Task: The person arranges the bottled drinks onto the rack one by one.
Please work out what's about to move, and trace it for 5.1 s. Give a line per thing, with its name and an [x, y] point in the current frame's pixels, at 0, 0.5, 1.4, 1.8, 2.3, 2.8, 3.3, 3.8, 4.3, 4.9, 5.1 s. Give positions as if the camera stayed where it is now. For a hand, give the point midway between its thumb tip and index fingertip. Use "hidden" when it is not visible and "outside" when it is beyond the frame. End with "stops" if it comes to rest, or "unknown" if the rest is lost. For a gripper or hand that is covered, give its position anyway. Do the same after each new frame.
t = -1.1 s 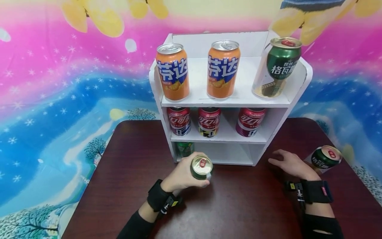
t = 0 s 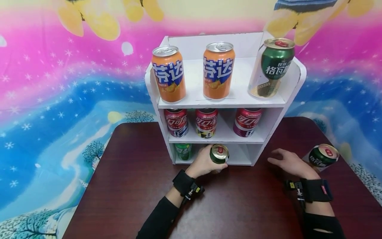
green and gold kvass can: [218, 157] [217, 154] [212, 150] stops
left hand: [226, 157] [224, 154] [217, 145] [215, 147] [213, 150] [213, 148] [213, 149] [212, 147] stops

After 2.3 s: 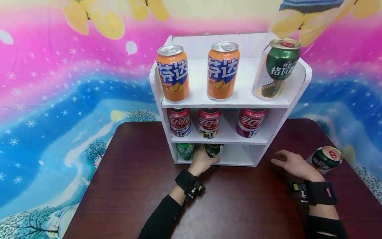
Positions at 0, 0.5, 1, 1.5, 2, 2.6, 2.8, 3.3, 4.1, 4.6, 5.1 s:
left hand: [216, 150] [215, 148] [215, 149] [214, 147] [214, 147] [213, 145] [213, 145] [213, 146] [212, 148] [200, 177] [169, 169]
right hand: [275, 158] [277, 157] [275, 158] [275, 157] [276, 157] [276, 157] [276, 157] [276, 157] [275, 160] [285, 169] unknown

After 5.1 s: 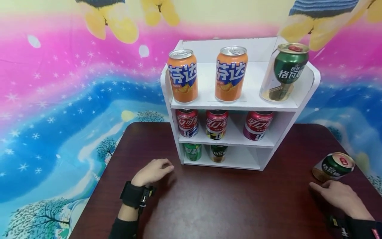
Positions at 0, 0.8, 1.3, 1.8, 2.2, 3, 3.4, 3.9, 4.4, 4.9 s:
green and gold kvass can: [332, 167] [333, 166] [323, 163] [305, 162] [288, 164] [254, 166] [246, 163] [244, 157] [243, 154] [244, 154]
left hand: [175, 168] [169, 150] [172, 151] [173, 153] stops

